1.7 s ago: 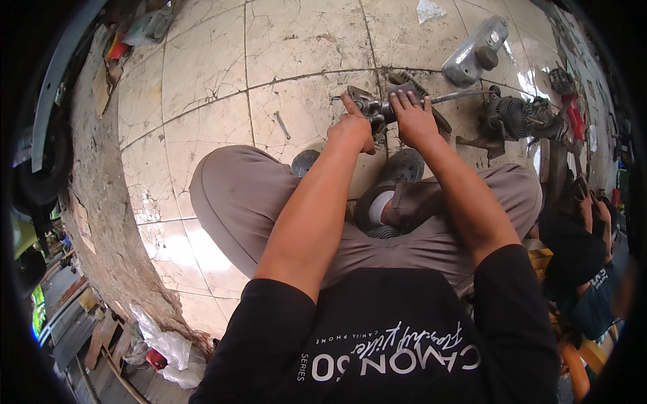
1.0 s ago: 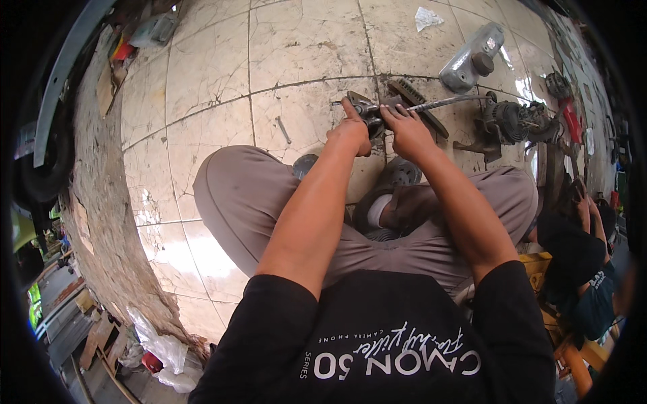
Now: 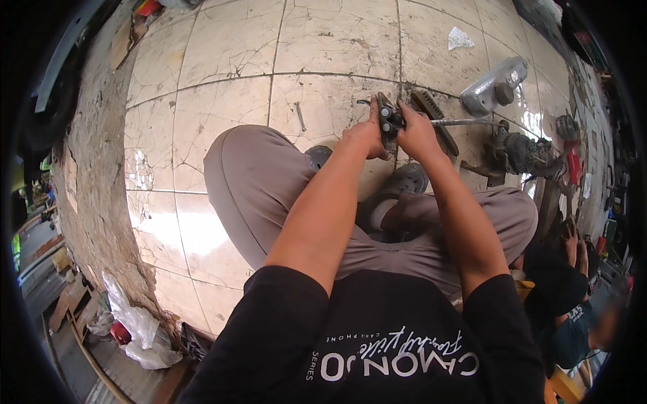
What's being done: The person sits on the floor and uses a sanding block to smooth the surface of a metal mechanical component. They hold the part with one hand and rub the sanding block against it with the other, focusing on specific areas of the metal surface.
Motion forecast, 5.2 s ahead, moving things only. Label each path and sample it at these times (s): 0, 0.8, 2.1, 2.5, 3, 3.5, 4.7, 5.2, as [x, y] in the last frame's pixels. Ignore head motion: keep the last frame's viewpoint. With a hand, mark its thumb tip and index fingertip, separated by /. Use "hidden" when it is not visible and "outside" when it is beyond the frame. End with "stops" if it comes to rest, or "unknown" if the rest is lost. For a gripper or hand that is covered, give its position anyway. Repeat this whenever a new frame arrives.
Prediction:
right hand: [402, 130]/[400, 102] [401, 127]/[389, 104] [402, 128]/[392, 106] [399, 125]/[391, 100] [404, 123]/[391, 103] [400, 124]/[388, 105] [400, 120]/[387, 107] [399, 121]/[384, 110]

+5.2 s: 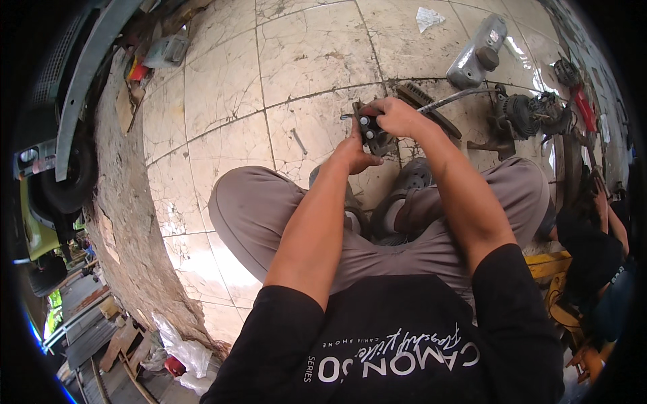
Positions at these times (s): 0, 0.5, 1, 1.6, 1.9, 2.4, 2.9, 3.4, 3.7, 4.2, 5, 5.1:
metal gear shifter assembly with long lever: [374, 131] [374, 133] [370, 131] [371, 129] [376, 127] [382, 124] [385, 122] [384, 123] [382, 122] [380, 125] [379, 133] [380, 131]
left hand: [378, 163]/[350, 115] [379, 163]/[347, 115] [381, 163]/[355, 120] [382, 163]/[353, 118] [386, 162]/[359, 125] [379, 156]/[362, 117] [380, 158]/[364, 115] [379, 154]/[360, 113] [378, 156]/[358, 113] [383, 160]/[349, 108] [380, 169]/[349, 116] [379, 170]/[349, 117]
right hand: [385, 122]/[370, 115] [382, 124]/[365, 114] [379, 133]/[360, 111] [377, 142]/[368, 106] [379, 141]/[372, 106] [389, 133]/[368, 105] [397, 122]/[376, 105] [397, 125]/[379, 105] [395, 126]/[377, 104] [396, 128]/[378, 107] [401, 131]/[379, 116] [400, 133]/[378, 116]

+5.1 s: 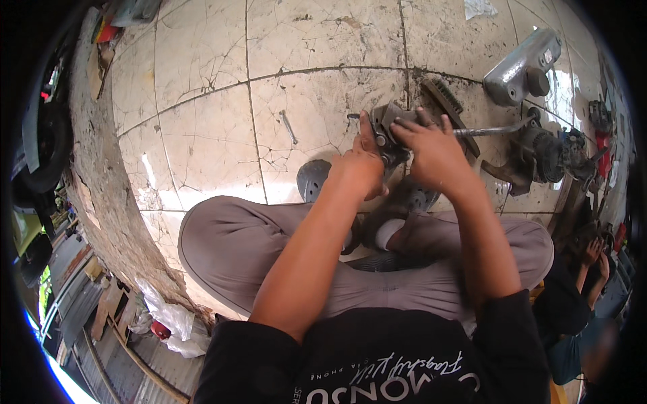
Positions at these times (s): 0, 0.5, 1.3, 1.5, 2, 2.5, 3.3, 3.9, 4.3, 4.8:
metal gear shifter assembly with long lever: [392, 144] [399, 138] [391, 143] [391, 145] [385, 147] [387, 139] [387, 131] [391, 133] [396, 127] [404, 126]
brown sandpaper pad: [400, 116] [430, 110] [398, 107] [398, 113] [393, 112] [393, 110] [398, 113] [403, 113] [405, 107] [431, 118]
left hand: [382, 191]/[356, 117] [384, 190]/[356, 120] [382, 192]/[357, 123] [381, 192]/[357, 121] [379, 192]/[359, 119] [379, 186]/[373, 153] [380, 176]/[376, 148] [392, 183]/[379, 152] [389, 171]/[382, 143] [390, 172]/[376, 123]
right hand: [418, 157]/[395, 126] [448, 132]/[428, 110] [414, 146]/[391, 116] [416, 155]/[393, 119] [407, 155]/[384, 115] [411, 148]/[391, 116] [391, 166]/[389, 119] [394, 169]/[399, 120] [404, 164]/[402, 122] [436, 139]/[436, 117]

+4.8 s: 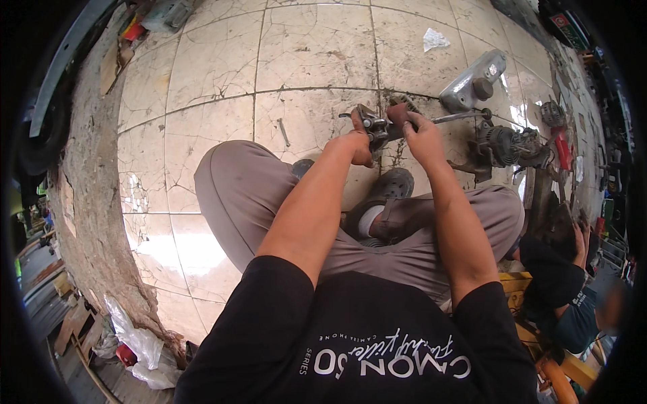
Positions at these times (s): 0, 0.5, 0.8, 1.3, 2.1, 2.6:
brown sandpaper pad: [398, 114] [383, 114] stops
left hand: [369, 165]/[356, 130] [370, 168]/[361, 142] [374, 169]/[361, 147] [371, 167]/[363, 133] [370, 163]/[361, 117] [373, 166]/[364, 131]
right hand: [403, 129]/[402, 114] [393, 142]/[377, 118] [393, 139]/[376, 116] [399, 141]/[380, 118] [400, 139]/[380, 117] [396, 136]/[379, 117]

